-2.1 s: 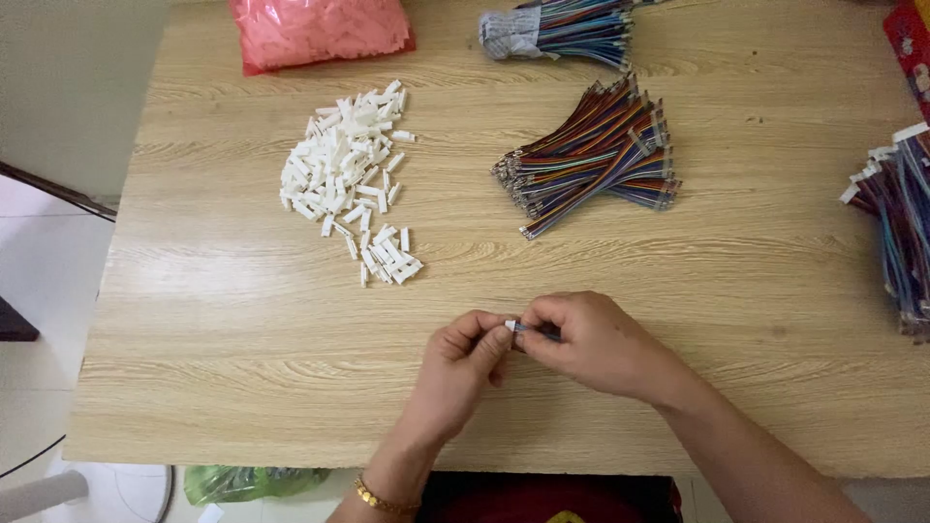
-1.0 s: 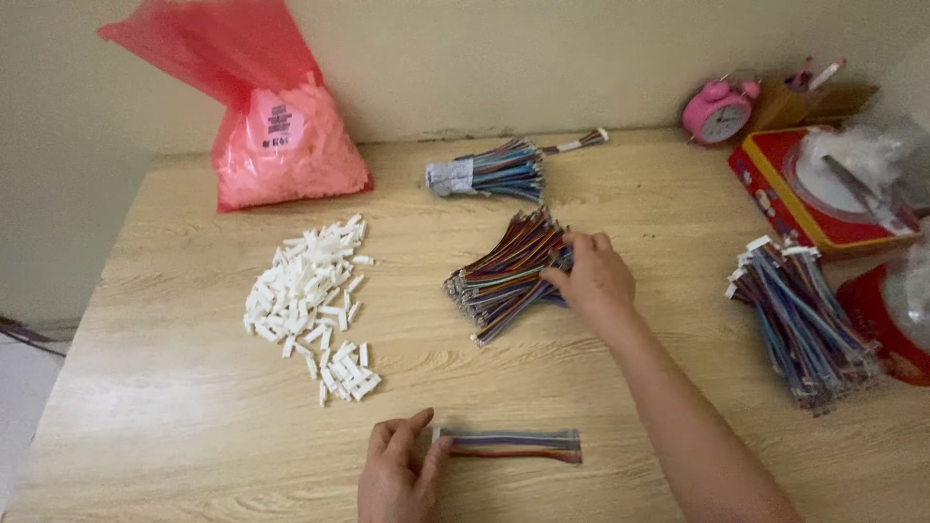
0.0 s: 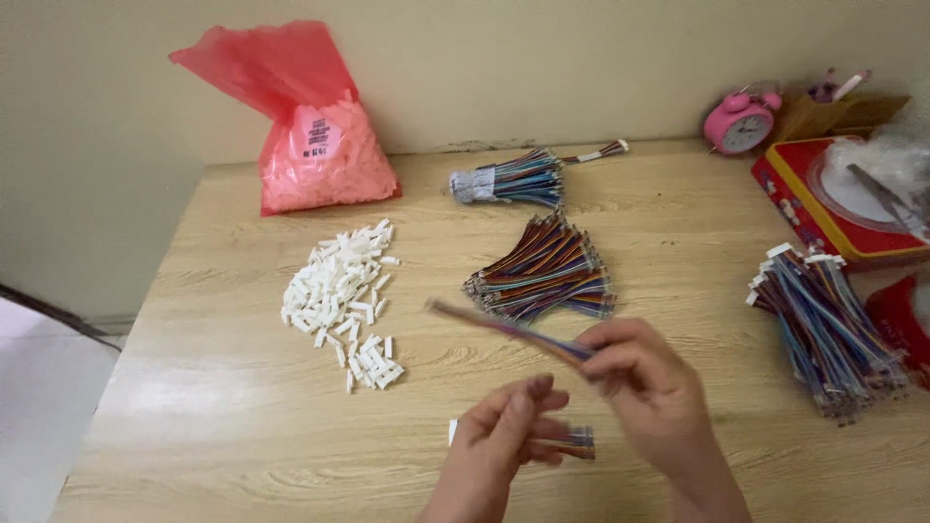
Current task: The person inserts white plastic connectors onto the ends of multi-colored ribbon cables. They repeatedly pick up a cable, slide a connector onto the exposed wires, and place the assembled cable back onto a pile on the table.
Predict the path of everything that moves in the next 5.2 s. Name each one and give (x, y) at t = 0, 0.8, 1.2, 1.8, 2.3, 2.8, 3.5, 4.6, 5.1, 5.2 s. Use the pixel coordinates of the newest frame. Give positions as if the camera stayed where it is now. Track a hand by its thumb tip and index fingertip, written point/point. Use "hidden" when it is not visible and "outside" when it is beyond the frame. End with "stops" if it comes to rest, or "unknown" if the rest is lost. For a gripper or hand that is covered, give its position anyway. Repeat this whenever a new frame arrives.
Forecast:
multi-colored ribbon cable: (526, 336) (471, 366) (474, 366) (509, 365) (521, 377) (519, 384) (544, 394) (548, 398) stops
left hand: (523, 393)/(550, 383) (521, 386)/(526, 369) (519, 384)/(530, 387) (434, 358)/(445, 358) (490, 369)/(494, 392) (501, 381)/(506, 401) (488, 381)/(514, 384) (484, 387)/(512, 394) (494, 393)/(504, 401) (496, 395)/(505, 402)
right hand: (592, 373)/(591, 373) (547, 384)/(539, 397) (549, 386)/(541, 396) (582, 380)/(574, 395) (539, 396)/(537, 381) (521, 397)/(508, 394) (533, 404)/(539, 410) (518, 403)/(521, 413) stops

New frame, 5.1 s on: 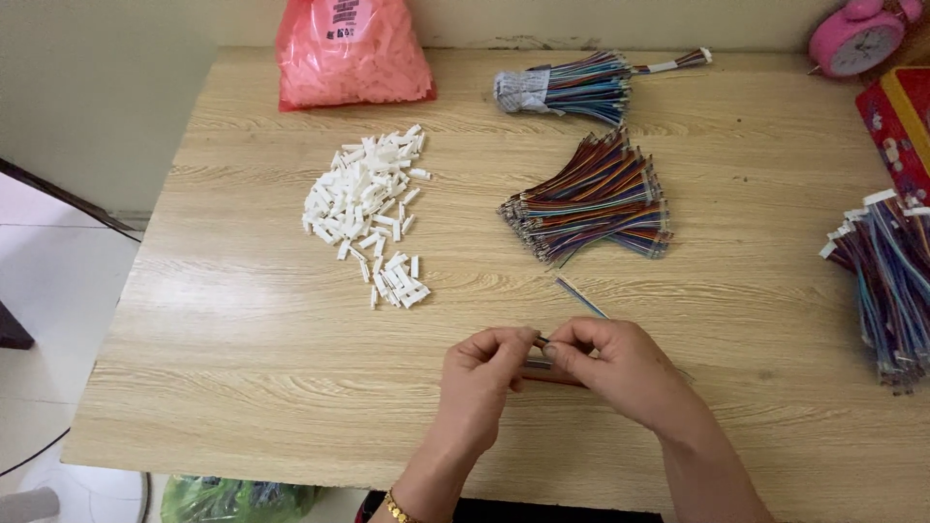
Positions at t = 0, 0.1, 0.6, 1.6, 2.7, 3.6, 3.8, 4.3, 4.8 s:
multi-colored ribbon cable: (584, 346) (585, 347) (573, 338) (580, 344) (583, 370) stops
white plastic connector: hidden hidden hidden (502, 314) (511, 348) (515, 350) stops
left hand: (525, 333)/(535, 342) (528, 335)/(536, 343) (514, 327)/(520, 331) (503, 324)/(505, 315) (503, 347)/(517, 329) (507, 350)/(520, 334) stops
right hand: (552, 349)/(550, 358) (550, 352)/(549, 361) (545, 341)/(544, 349) (553, 343)/(553, 356) (534, 370)/(544, 377) (542, 373)/(552, 375) (539, 368)/(553, 383) (547, 370)/(554, 382) (550, 368)/(555, 381)

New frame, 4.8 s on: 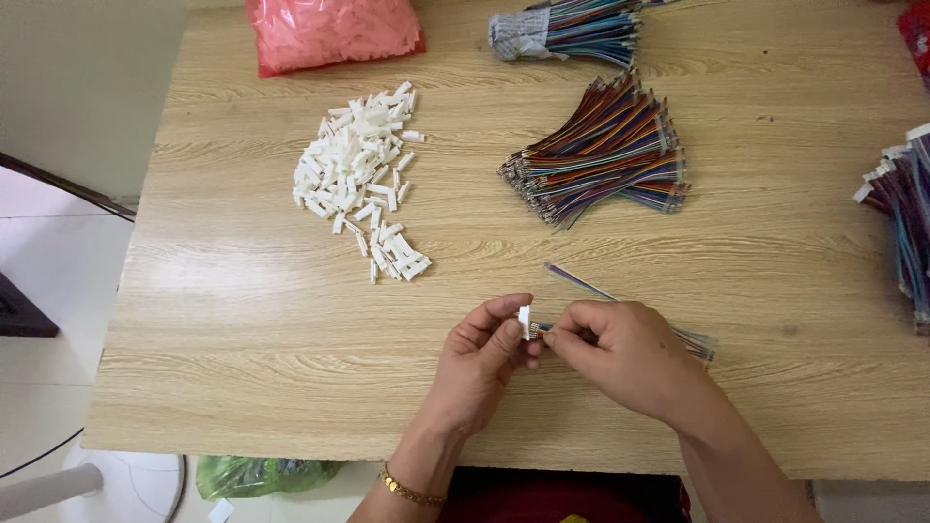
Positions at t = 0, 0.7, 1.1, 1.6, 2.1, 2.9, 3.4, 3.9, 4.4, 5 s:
left hand: (516, 323)/(527, 302) (520, 321)/(532, 301) (524, 326)/(535, 305) (523, 322)/(538, 301) (528, 328)/(536, 306) (527, 326)/(537, 308) (530, 333)/(544, 324) (527, 327)/(538, 318) (530, 324)/(538, 312) (529, 329)/(535, 310)
right hand: (556, 335)/(562, 349) (550, 338)/(567, 343) (552, 341)/(565, 345) (550, 341)/(569, 347) (552, 339)/(571, 345) (556, 341)/(568, 341) (550, 344)/(575, 350) (556, 335)/(555, 330) (553, 332)/(556, 332) (544, 335)/(545, 341)

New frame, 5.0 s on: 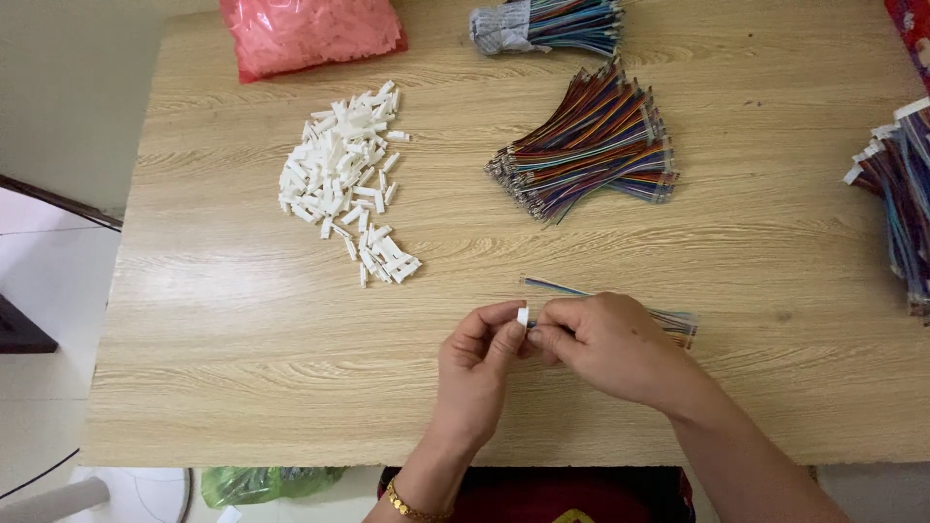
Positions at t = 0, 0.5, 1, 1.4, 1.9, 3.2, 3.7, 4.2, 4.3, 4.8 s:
multi-colored ribbon cable: (581, 328) (577, 327) (571, 331) (561, 327) (551, 320) (513, 294) (501, 295) (544, 299) (547, 298) (570, 310)
white plastic connector: (523, 320) (511, 323) (511, 327) (497, 322) (473, 313) (437, 346) (437, 346) (437, 346) (437, 346) hidden
left hand: (518, 327)/(523, 308) (503, 324)/(512, 310) (511, 332)/(517, 318) (489, 318)/(504, 307) (467, 311)/(480, 297) (559, 313)/(565, 309) (556, 309)/(565, 302) (458, 278)/(472, 280) (470, 278)/(482, 283) (536, 300)/(544, 303)
right hand: (532, 333)/(534, 339) (530, 335)/(540, 345) (526, 337)/(536, 344) (525, 328)/(532, 333) (603, 293)/(604, 275) (581, 315)/(574, 316) (579, 312)/(578, 314) (625, 314)/(617, 319) (622, 311)/(612, 317) (555, 310)/(555, 310)

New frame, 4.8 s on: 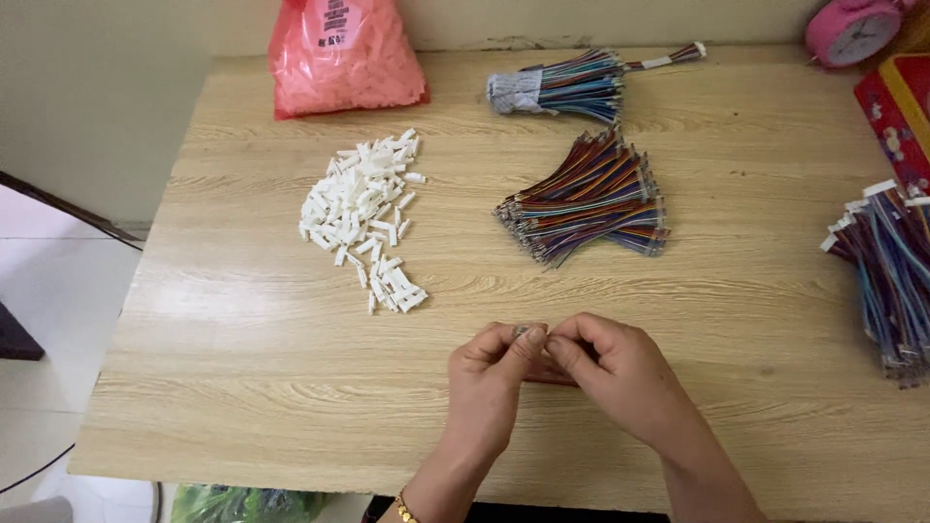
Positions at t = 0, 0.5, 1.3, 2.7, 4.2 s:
multi-colored ribbon cable: (567, 346) (580, 354) (583, 350) (541, 372) (565, 368)
white plastic connector: hidden hidden (509, 359) (515, 358) (530, 352)
left hand: (535, 334)/(542, 337) (531, 339)/(537, 344) (493, 354)/(492, 335) (505, 347)/(515, 366) (513, 351)/(530, 355)
right hand: (553, 345)/(553, 345) (558, 353)/(562, 362) (558, 344)/(554, 351) (540, 368)/(548, 377) (546, 369)/(557, 368)

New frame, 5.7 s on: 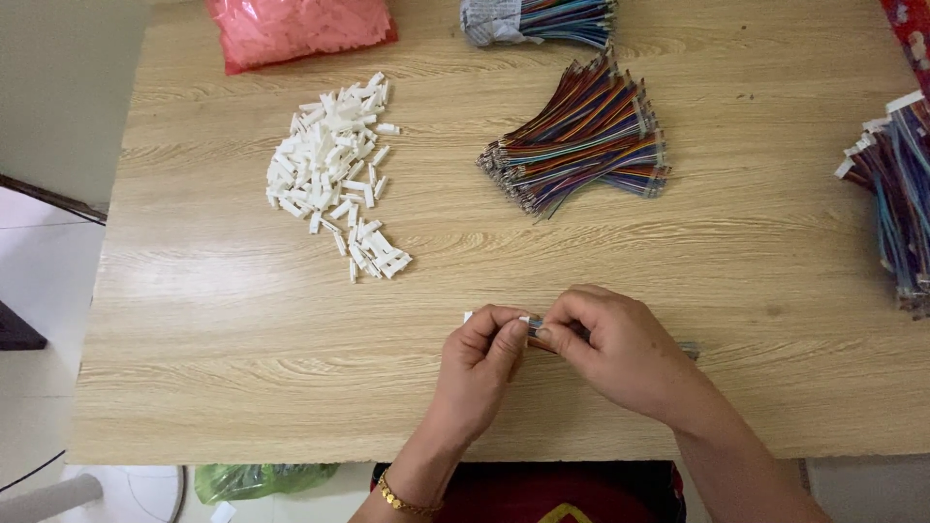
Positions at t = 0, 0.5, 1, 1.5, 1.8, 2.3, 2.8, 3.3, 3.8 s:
multi-colored ribbon cable: (570, 331) (569, 334) (559, 334) (519, 315) (542, 305) (541, 312) (529, 325) stops
white plastic connector: (525, 325) (521, 330) (509, 335) (481, 322) (465, 315) (459, 315) stops
multi-colored ribbon cable: hidden hidden hidden hidden hidden (607, 176) (600, 184) (485, 255) (491, 268)
left hand: (523, 327)/(534, 330) (517, 331)/(528, 334) (507, 330)/(519, 335) (441, 320)/(436, 303) (485, 315)/(476, 284) (510, 331)/(506, 304) (544, 340)/(558, 323) (523, 282)/(538, 286) (521, 278)/(539, 290)
right hand: (542, 337)/(557, 333) (538, 341)/(553, 336) (523, 340)/(538, 335) (643, 203)/(650, 190) (654, 156)/(691, 123) (640, 161)/(660, 149) (702, 221)/(710, 223) (566, 314)/(563, 269) (573, 295)/(559, 301)

